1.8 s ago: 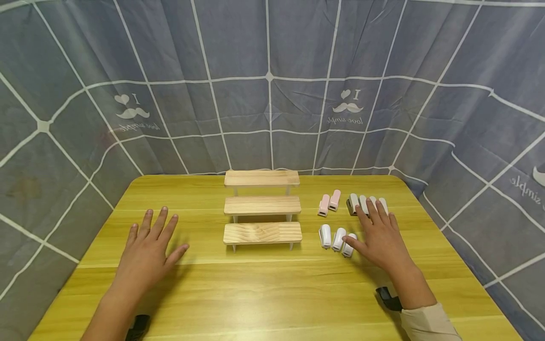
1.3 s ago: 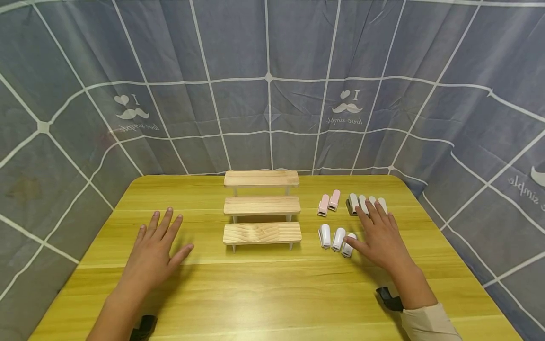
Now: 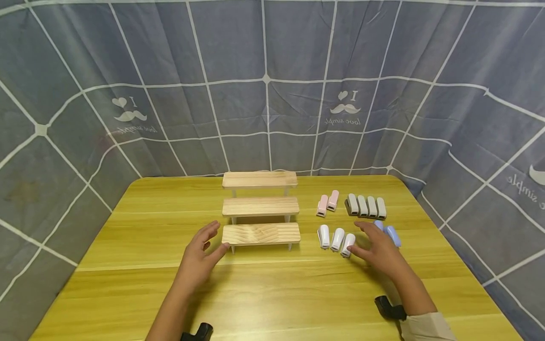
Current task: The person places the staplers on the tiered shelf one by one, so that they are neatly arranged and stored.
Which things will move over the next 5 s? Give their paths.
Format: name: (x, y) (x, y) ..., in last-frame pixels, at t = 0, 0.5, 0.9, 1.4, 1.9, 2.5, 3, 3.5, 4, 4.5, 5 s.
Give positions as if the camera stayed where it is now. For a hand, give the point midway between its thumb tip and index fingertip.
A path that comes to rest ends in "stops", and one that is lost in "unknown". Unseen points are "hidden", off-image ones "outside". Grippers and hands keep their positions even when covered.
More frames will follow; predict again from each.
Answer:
white mini stapler: (348, 245) (348, 245) (348, 245) (348, 244) (348, 244) (348, 243) (349, 242) (351, 238) (351, 229) (333, 215) (306, 204)
right hand: (350, 236) (347, 239) (343, 242) (343, 242) (343, 243) (344, 243) (346, 241) (349, 238) (347, 227) (329, 213) (302, 204)

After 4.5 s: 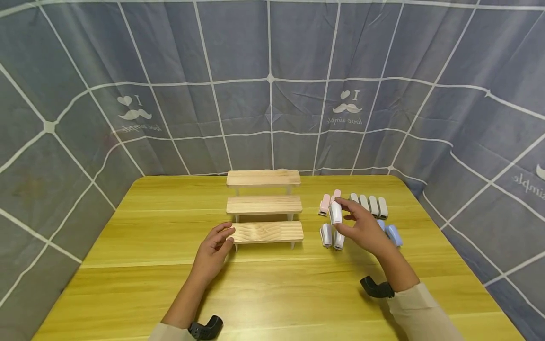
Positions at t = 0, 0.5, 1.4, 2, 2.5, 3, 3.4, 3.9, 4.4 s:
white mini stapler: (336, 213) (309, 203) (273, 183) (253, 178) (240, 171) stops
right hand: (332, 212) (304, 202) (268, 182) (247, 178) (234, 171) (232, 167) (233, 168) (232, 171) (235, 166)

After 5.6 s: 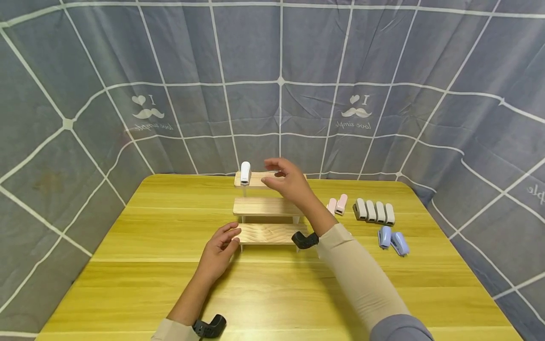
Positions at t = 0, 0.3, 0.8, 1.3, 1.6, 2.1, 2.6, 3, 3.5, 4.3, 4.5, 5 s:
white mini stapler: (346, 240) (346, 240) (346, 240) (346, 240) (346, 240) (346, 240) (345, 241) (344, 240) (344, 240) (343, 233) (344, 229) (332, 221)
right hand: (260, 171) (276, 184) (311, 209) (339, 228) (346, 233) (345, 238) (343, 241) (342, 242) (342, 242) (344, 233) (343, 231) (331, 221)

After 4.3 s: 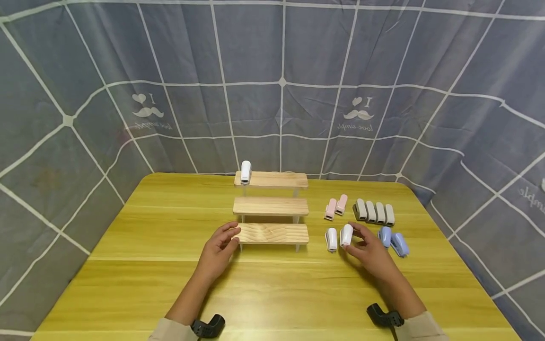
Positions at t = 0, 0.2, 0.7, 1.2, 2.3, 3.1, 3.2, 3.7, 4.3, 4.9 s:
white mini stapler: (346, 236) (346, 233) (335, 224) (323, 214) (296, 189) (277, 177) (275, 176) (263, 170) (258, 172) (258, 171)
right hand: (344, 234) (343, 232) (331, 222) (320, 214) (293, 188) (273, 177) (270, 175) (258, 170) (254, 171) (254, 171)

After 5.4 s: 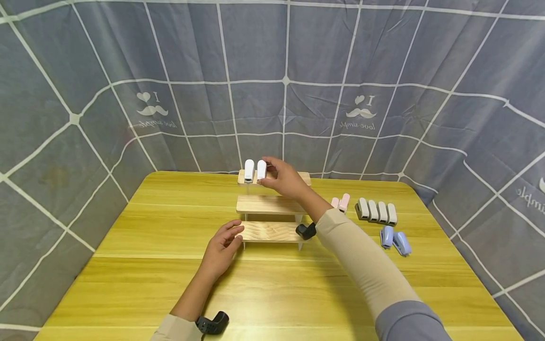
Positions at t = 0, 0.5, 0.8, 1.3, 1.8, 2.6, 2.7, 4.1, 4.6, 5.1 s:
right hand: (257, 169) (259, 167) (264, 164) (287, 170) (313, 196) (332, 229) (332, 230) (329, 237) (330, 235) (331, 226)

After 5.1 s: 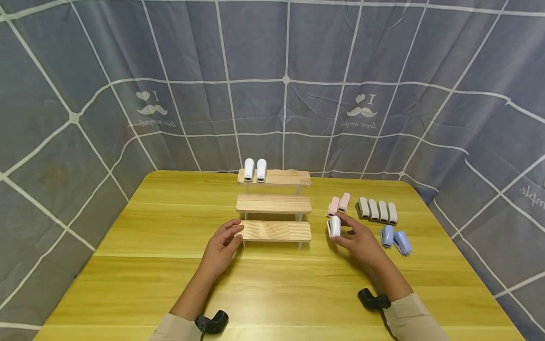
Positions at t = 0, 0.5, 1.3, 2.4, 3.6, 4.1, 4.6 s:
white mini stapler: (334, 227) (332, 217) (319, 196) (284, 173) (275, 170) stops
right hand: (331, 226) (329, 216) (316, 195) (280, 172) (270, 169) (272, 169) (280, 172)

